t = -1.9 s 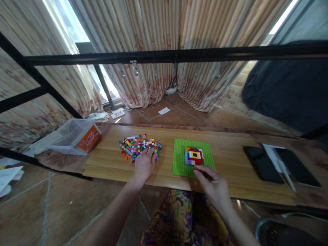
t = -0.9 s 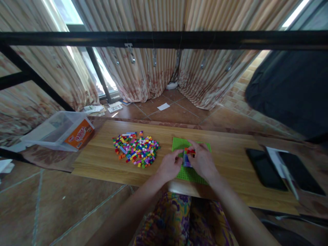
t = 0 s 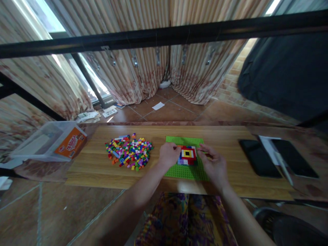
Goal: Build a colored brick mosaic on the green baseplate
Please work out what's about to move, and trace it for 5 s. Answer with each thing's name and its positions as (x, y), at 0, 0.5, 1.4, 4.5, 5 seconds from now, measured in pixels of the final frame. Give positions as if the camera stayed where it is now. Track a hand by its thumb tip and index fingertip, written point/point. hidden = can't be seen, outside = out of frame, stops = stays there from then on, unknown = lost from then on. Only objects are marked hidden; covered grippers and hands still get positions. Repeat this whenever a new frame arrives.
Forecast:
left hand: (179, 147)/(180, 151) (180, 147)/(179, 151) (181, 148)/(180, 150) (125, 166)/(125, 164) (109, 156)/(110, 159)
right hand: (199, 151)/(199, 146) (199, 152)/(198, 149) (195, 150)/(192, 148) unknown

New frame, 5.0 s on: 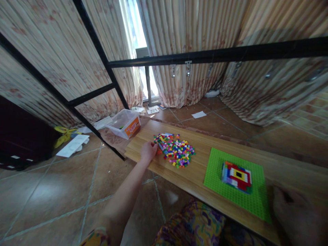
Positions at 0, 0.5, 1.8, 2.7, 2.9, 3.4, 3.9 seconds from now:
small red brick: (155, 144) (155, 143) (224, 164) (227, 166) stops
left hand: (156, 145)/(155, 147) (159, 145)/(160, 147) (223, 165)/(228, 164) (224, 166)/(229, 168) (225, 169)/(229, 169) (227, 169)/(230, 169) (226, 165)/(229, 163)

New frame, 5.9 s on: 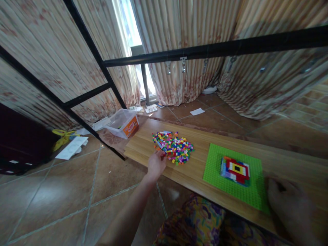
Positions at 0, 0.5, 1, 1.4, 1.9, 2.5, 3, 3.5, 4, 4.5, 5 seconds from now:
left hand: (164, 157)/(166, 155) (168, 154)/(171, 153) (173, 155)/(175, 155) (175, 152)/(176, 152) (224, 168)/(224, 168) (226, 168)/(229, 167) (225, 161)/(224, 160) (229, 165)/(224, 162) (229, 162)/(223, 163) (224, 165)/(220, 162) (204, 160)/(205, 161)

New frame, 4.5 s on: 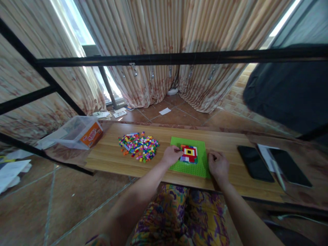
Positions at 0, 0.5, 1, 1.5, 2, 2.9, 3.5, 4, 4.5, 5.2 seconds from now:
light blue brick: hidden hidden hidden hidden hidden hidden hidden (130, 135) (162, 155) (196, 151)
left hand: (182, 153)/(180, 151) (165, 153)/(166, 153) (107, 169)/(106, 168) (106, 171)/(106, 169) (106, 166)/(105, 165) (111, 147)/(112, 146) (111, 148)/(112, 145) stops
right hand: (211, 154)/(208, 154) (209, 152)/(207, 151) (187, 156)/(182, 148) (188, 155)/(184, 148) (191, 136)/(191, 134) (169, 140)/(171, 136) (135, 137)/(132, 136) (132, 136)/(130, 136) (162, 158)/(162, 159) (195, 150)/(195, 152)

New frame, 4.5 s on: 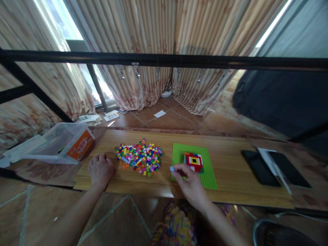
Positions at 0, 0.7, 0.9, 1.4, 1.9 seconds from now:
light blue brick: (172, 169) (203, 160) (202, 158) (204, 161) (202, 161)
right hand: (173, 172)/(171, 173) (203, 159)/(201, 160) (202, 159)/(200, 161) (201, 158)/(202, 161) (199, 158)/(201, 162)

